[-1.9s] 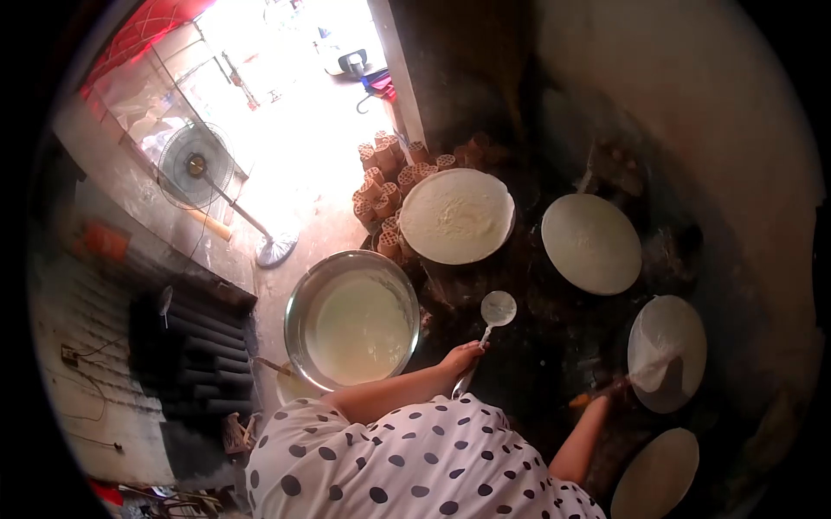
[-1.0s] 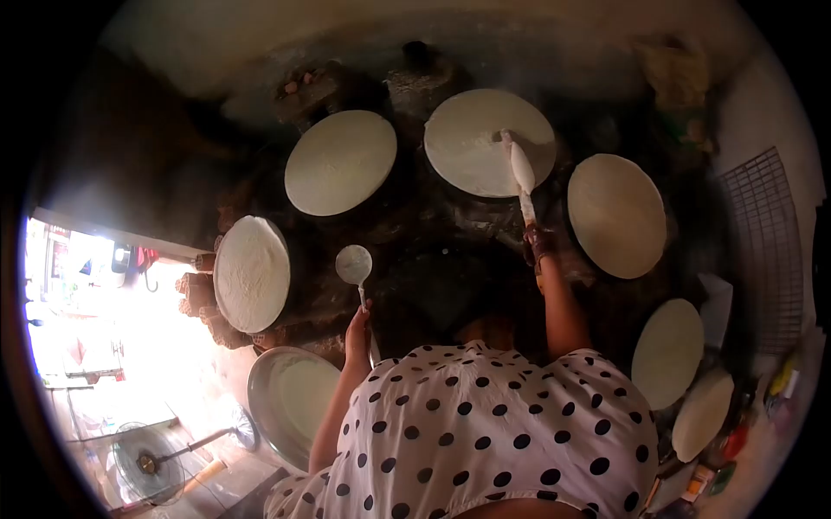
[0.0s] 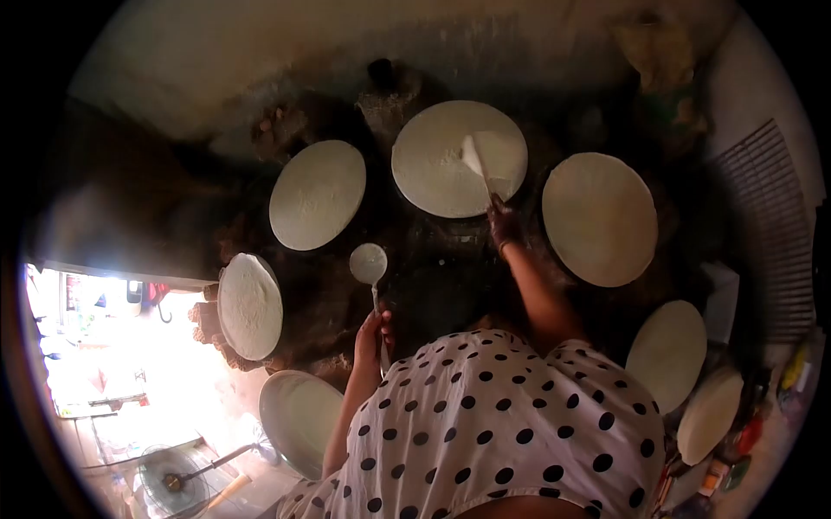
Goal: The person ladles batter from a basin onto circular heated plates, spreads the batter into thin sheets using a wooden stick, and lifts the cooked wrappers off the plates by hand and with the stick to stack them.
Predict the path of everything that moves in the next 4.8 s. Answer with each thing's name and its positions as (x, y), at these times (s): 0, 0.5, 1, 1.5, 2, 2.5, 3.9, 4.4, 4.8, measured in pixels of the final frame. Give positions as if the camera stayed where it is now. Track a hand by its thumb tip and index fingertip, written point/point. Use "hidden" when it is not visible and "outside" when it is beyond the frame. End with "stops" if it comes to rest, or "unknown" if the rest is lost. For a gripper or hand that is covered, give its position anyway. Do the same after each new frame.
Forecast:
metal ladle: (374, 292) (416, 241) (437, 186) (351, 272) (272, 424) (267, 431) (260, 448) (268, 487) (290, 490)
long flat wooden stick: (487, 184) (503, 181) (469, 191) (470, 226) (392, 240) (324, 253) (264, 233) (282, 297) (300, 282)
thin round wrapper: (249, 306) (249, 306) (249, 306) (249, 306) (249, 306) (249, 306) (267, 294) (251, 310) (262, 300)
left hand: (375, 316)/(382, 308) (408, 257)/(419, 259) (440, 192)/(447, 193) (353, 312)/(364, 291) (293, 443)/(290, 426) (281, 444)/(279, 432) (268, 459)/(267, 450) (280, 495)/(277, 486) (301, 498)/(297, 489)
right hand: (496, 202)/(500, 198) (512, 195)/(512, 193) (490, 218)/(492, 216) (507, 247)/(496, 241) (462, 199)/(468, 190) (335, 275)/(341, 266) (274, 249)/(286, 250) (277, 315)/(293, 321) (295, 298)/(303, 305)

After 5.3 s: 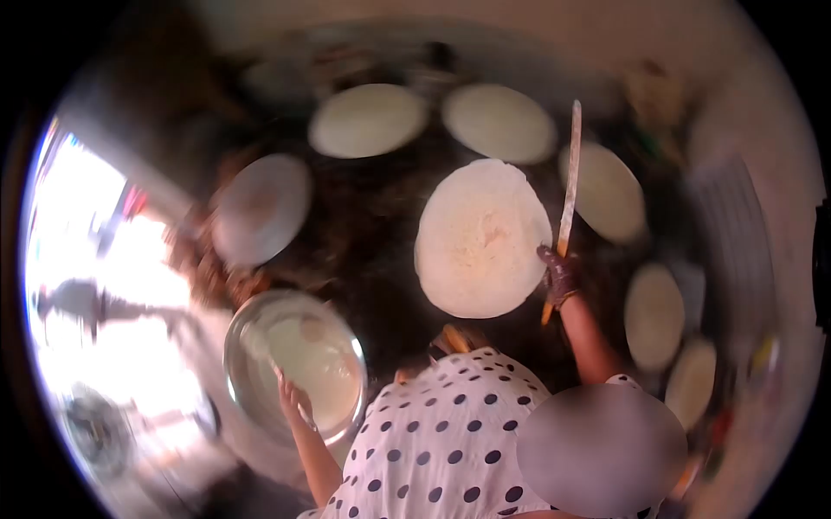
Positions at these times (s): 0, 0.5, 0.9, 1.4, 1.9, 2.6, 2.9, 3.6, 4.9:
metal ladle: (274, 367) (329, 356) (320, 376) (308, 400) (297, 424) (343, 385) (334, 387) (249, 438) (258, 174)
long flat wooden stick: (567, 208) (728, 338) (685, 372) (609, 325) (460, 243) (322, 310) (301, 309) (267, 268) (302, 153)
thin round wrapper: (482, 239) (706, 384) (690, 388) (690, 396) (690, 396) (690, 396) (690, 396) (690, 396) hidden
left hand: (283, 380)/(283, 365) (368, 293)/(373, 289) (424, 276)/(428, 272) (387, 319)/(391, 312) (306, 436)/(300, 421) (348, 380)/(349, 378) (336, 378)/(337, 376) (265, 434)/(259, 427) (265, 181)/(265, 180)
right hand: (542, 249)/(546, 259) (738, 400)/(744, 398) (682, 399)/(685, 395) (668, 387)/(675, 383) (500, 285)/(496, 279) (369, 306)/(363, 305) (350, 283)/(333, 292) (315, 234)/(309, 240) (341, 149)/(331, 141)

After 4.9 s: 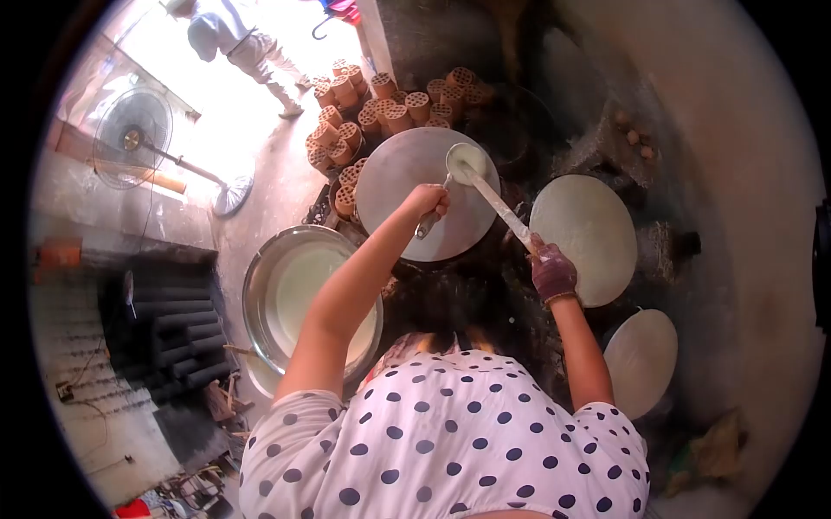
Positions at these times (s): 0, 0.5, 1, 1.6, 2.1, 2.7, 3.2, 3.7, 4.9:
metal ladle: (449, 179) (438, 165) (360, 149) (346, 235) (336, 280) (329, 302) (320, 318) (317, 337) (335, 374)
long flat wooden stick: (505, 213) (488, 206) (470, 197) (451, 180) (434, 171) (444, 175) (452, 170) (428, 185) (438, 212)
left hand: (448, 193)/(447, 195) (435, 183)/(435, 166) (368, 189)/(354, 165) (346, 257)/(349, 239) (342, 307)/(346, 295) (341, 326)/(341, 312) (334, 338)/(333, 325) (328, 348)/(326, 338) (349, 384)/(346, 376)
right hand: (533, 260)/(536, 239) (490, 242)/(495, 233) (475, 229)/(482, 221) (459, 205)/(464, 212) (446, 200)/(453, 196) (465, 194)/(466, 184) (467, 193)/(470, 184) (453, 194)/(458, 185) (483, 205)/(468, 196)

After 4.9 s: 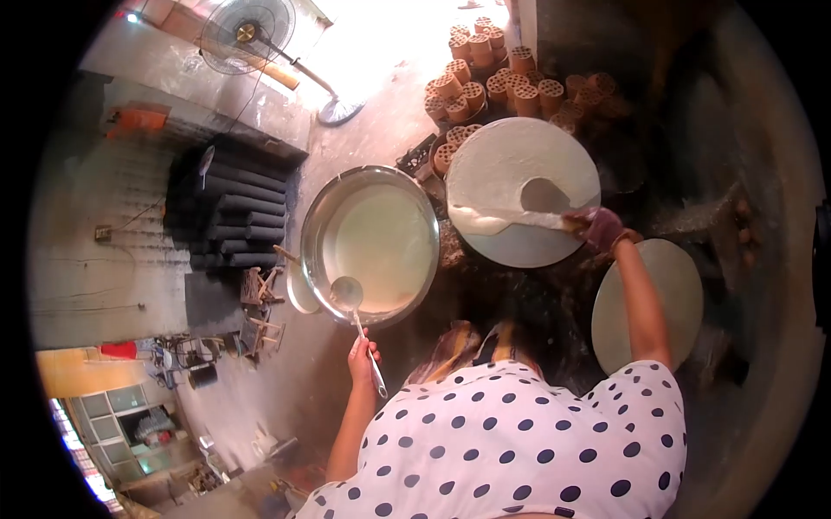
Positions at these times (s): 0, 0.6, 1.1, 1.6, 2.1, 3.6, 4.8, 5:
metal ladle: (357, 324) (352, 311) (330, 319) (334, 309) (358, 298) (402, 301) (445, 255) (437, 287)
long flat wooden stick: (526, 218) (514, 249) (445, 253) (498, 284) (545, 275) (561, 242) (501, 266) (501, 286)
left hand: (365, 339)/(367, 330) (357, 330)/(360, 319) (332, 337)/(337, 327) (335, 328)/(341, 317) (359, 320)/(365, 308) (396, 330)/(404, 314) (436, 274)/(450, 263) (425, 306)/(438, 298)
right hand: (572, 232)/(562, 216) (519, 270)/(514, 270) (446, 273)/(444, 275) (488, 296)/(485, 299) (539, 291)/(534, 295) (562, 270)/(566, 262) (519, 299)/(523, 285) (514, 316)/(522, 307)

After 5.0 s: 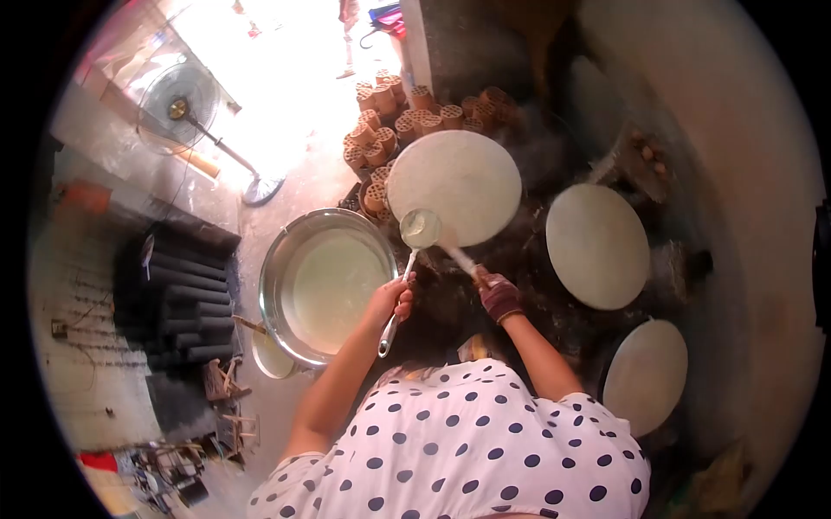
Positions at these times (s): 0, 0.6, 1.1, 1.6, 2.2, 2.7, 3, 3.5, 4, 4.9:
metal ladle: (410, 263) (500, 418) (549, 495) outside outside outside outside outside stops
long flat wooden stick: (462, 261) (519, 453) outside outside outside outside outside outside outside outside
left hand: (405, 282)/(414, 274) (477, 413)/(487, 417) (517, 500)/(525, 496) outside outside outside outside outside stops
right hand: (483, 282)/(487, 273) (488, 470)/(490, 470) outside outside outside outside outside outside outside outside

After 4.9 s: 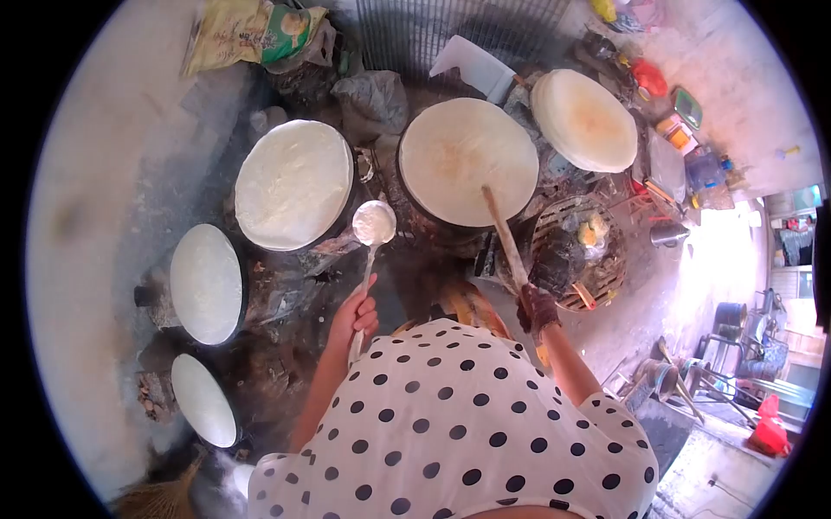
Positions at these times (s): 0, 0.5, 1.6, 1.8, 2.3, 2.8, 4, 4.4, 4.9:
metal ladle: (369, 265) (325, 289) (292, 366) (292, 354) (340, 265) (395, 227) (384, 497) (390, 494) (407, 491)
long flat wooden stick: (512, 257) (518, 291) (196, 174) (232, 107) (653, 77) (640, 144) (387, 483) (397, 479) (413, 482)
thin round wrapper: (293, 184) (293, 184) (278, 169) (290, 149) (555, 54) (585, 122) hidden hidden hidden
left hand: (363, 292)/(376, 278) (321, 317)/(331, 297) (311, 391)/(308, 374) (308, 378)/(307, 361) (342, 298)/(348, 281) (390, 261)/(398, 246) (394, 495)/(397, 493) (401, 495)/(398, 493) (413, 492)/(408, 488)
right hand: (522, 285)/(520, 301) (527, 262)/(532, 257) (242, 184)/(254, 179) (256, 132)/(273, 128) (618, 80)/(619, 81) (606, 156)/(605, 164) (391, 481)/(391, 478) (406, 479)/(402, 475) (421, 474)/(411, 477)

